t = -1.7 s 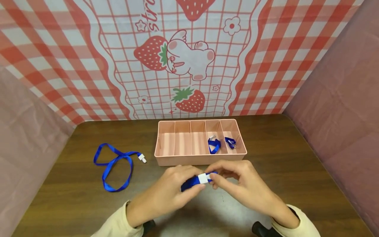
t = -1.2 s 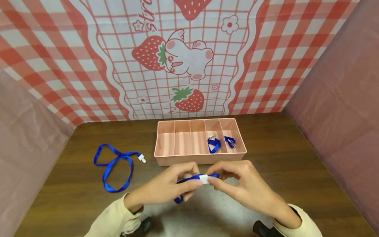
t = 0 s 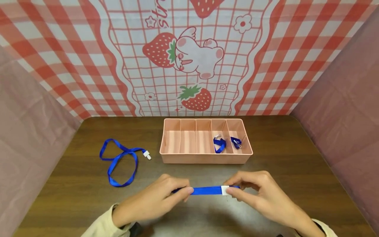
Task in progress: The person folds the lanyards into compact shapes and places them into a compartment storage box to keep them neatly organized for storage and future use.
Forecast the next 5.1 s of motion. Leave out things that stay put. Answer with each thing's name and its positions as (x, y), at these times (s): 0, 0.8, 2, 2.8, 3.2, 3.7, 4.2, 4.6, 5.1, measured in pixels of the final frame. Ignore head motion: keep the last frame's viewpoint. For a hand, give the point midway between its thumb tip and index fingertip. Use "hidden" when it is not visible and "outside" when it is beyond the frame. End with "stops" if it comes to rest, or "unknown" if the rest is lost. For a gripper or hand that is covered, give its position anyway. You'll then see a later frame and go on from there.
blue lanyard with white clip: (206, 190) (208, 187) (201, 200) (216, 187) (215, 188) (214, 184) (211, 184) (210, 187) (209, 189)
left hand: (192, 194) (180, 191) (177, 208) (218, 187) (215, 184) (211, 185) (209, 187) (203, 191) (199, 189)
right hand: (231, 189) (250, 184) (235, 186) (220, 182) (218, 183) (219, 180) (228, 182) (231, 183) (231, 183)

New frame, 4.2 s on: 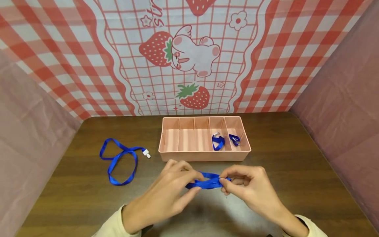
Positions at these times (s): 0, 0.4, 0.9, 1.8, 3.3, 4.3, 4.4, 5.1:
blue lanyard with white clip: (207, 181) (206, 183) (206, 185) (195, 170) (198, 193) (203, 169) (197, 166) (181, 165)
left hand: (206, 183) (200, 187) (195, 185) (185, 159) (212, 166) (170, 150) (160, 148) (102, 156)
right hand: (224, 179) (227, 180) (227, 179) (234, 171) (220, 155) (226, 177) (232, 177) (260, 176)

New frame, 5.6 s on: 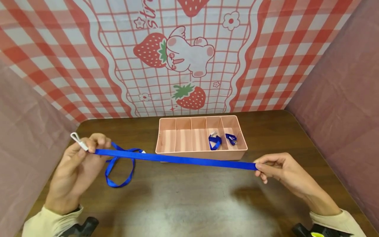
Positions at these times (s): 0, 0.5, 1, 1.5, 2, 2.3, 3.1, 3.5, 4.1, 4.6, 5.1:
blue lanyard with white clip: (175, 159) (183, 170) (207, 190) (209, 184) (203, 179) (204, 177) (209, 180) (206, 180) (199, 180) (199, 186) (193, 185)
left hand: (96, 149) (135, 158) (194, 188) (213, 187) (212, 180) (211, 180) (210, 179) (202, 179) (181, 185) (169, 193) (162, 192)
right hand: (258, 166) (257, 165) (233, 177) (221, 177) (219, 175) (221, 173) (224, 177) (225, 177) (235, 173) (238, 174) (232, 178)

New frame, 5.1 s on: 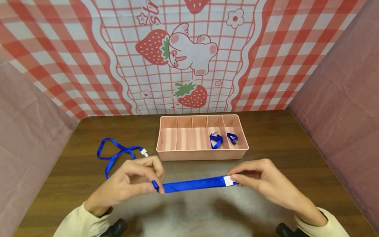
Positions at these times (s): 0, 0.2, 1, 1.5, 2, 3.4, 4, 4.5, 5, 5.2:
blue lanyard with white clip: (195, 184) (194, 189) (202, 176) (200, 177) (201, 175) (204, 182) (201, 188) (204, 189) (206, 190) (208, 193)
left hand: (163, 191) (165, 197) (201, 176) (202, 172) (207, 172) (193, 184) (187, 191) (196, 194) (197, 203) (202, 210)
right hand: (234, 177) (231, 177) (210, 172) (208, 173) (213, 172) (224, 177) (220, 183) (224, 182) (223, 181) (221, 179)

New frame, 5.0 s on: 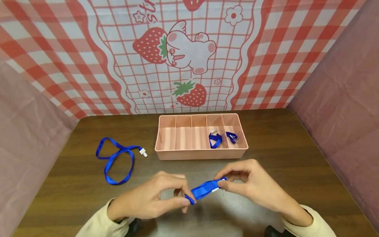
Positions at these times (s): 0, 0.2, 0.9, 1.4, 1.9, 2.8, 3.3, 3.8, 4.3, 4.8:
blue lanyard with white clip: (204, 190) (205, 194) (194, 174) (198, 171) (202, 176) (201, 159) (184, 131) (180, 140) stops
blue lanyard with white clip: (120, 156) (120, 156) (120, 156) (120, 156) (120, 156) (120, 156) (120, 156) (108, 153) (104, 158) (116, 166)
left hand: (194, 204) (199, 211) (204, 173) (207, 168) (208, 178) (165, 167) (141, 153) (147, 154) (147, 158) (160, 173)
right hand: (221, 181) (219, 180) (207, 171) (209, 168) (213, 172) (211, 158) (193, 130) (187, 140) (187, 143) (176, 162)

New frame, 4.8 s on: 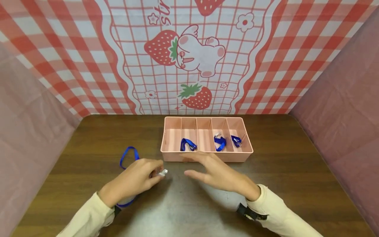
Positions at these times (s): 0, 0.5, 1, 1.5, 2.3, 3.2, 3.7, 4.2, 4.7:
blue lanyard with white clip: (131, 166) (185, 186) (208, 194) (214, 179) (213, 170) (216, 165) (219, 174) (221, 178) (228, 183)
left hand: (166, 174) (179, 167) (187, 174) (171, 174) (153, 170) (139, 164) (131, 187) (131, 201) (134, 204)
right hand: (185, 164) (180, 176) (197, 181) (218, 176) (255, 167) (289, 164) (292, 163) (288, 159) (283, 159)

